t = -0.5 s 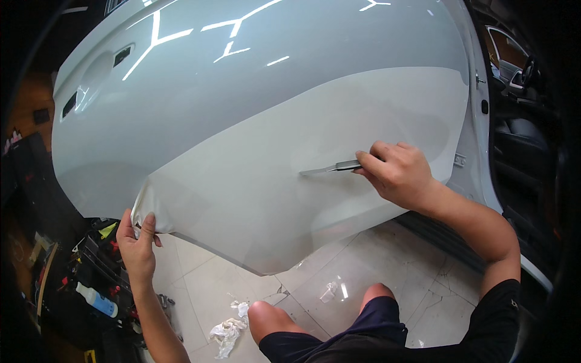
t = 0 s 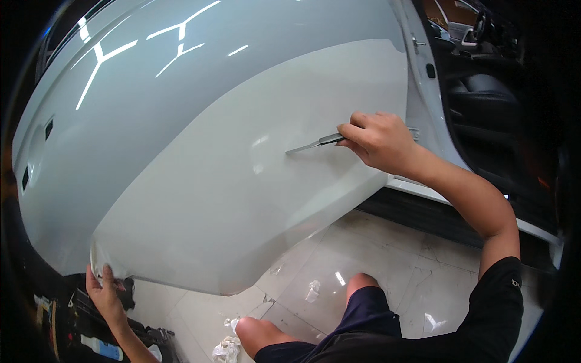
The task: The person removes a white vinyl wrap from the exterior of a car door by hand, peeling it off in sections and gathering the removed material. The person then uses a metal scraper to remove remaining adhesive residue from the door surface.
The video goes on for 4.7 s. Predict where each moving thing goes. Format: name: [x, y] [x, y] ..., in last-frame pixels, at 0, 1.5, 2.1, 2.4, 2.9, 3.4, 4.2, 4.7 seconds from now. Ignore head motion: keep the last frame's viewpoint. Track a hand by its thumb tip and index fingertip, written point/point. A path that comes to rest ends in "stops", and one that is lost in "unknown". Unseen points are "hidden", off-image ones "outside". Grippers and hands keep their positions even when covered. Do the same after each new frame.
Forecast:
metal snap-off utility knife: [327, 140] [415, 107] [421, 106] [427, 104] [329, 302] [320, 324] [254, 327] [228, 323]
white vinyl wrap sheet: [254, 172] [253, 162] [255, 161] [260, 158] [222, 207] [171, 249] [146, 280] [134, 284]
silver-grey car door: [204, 104] [227, 96] [227, 96] [227, 97] [200, 158] [163, 187] [165, 205] [162, 206]
left hand: [104, 264]/[104, 259] [92, 269]/[86, 264] [88, 272]/[82, 265] [95, 269]/[89, 262] [118, 250]/[109, 250] [125, 266]/[121, 272] [115, 269]/[124, 270] [110, 271]/[115, 281]
right hand: [343, 143]/[353, 137] [424, 112]/[427, 108] [433, 111]/[434, 107] [438, 110]/[439, 105] [338, 304]/[332, 300] [326, 323]/[323, 321] [262, 332]/[255, 328] [236, 332]/[224, 323]

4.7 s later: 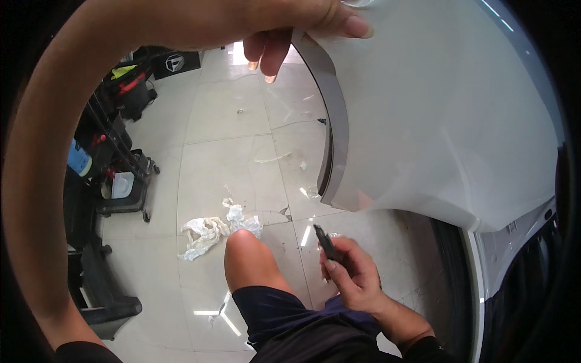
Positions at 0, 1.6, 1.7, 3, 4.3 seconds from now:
metal snap-off utility knife: [327, 245] [385, 102] [382, 103] [391, 104] [313, 258]
white vinyl wrap sheet: [436, 118] [391, 147] [390, 147] [391, 142] [475, 141]
left hand: [364, 21]/[316, 41] [344, 45]/[309, 58] [341, 44]/[307, 57] [345, 62]/[308, 69] [372, 62]/[328, 64]
right hand: [330, 263]/[323, 242] [436, 133]/[410, 103] [435, 132]/[408, 102] [442, 139]/[417, 107] [312, 266]/[312, 256]

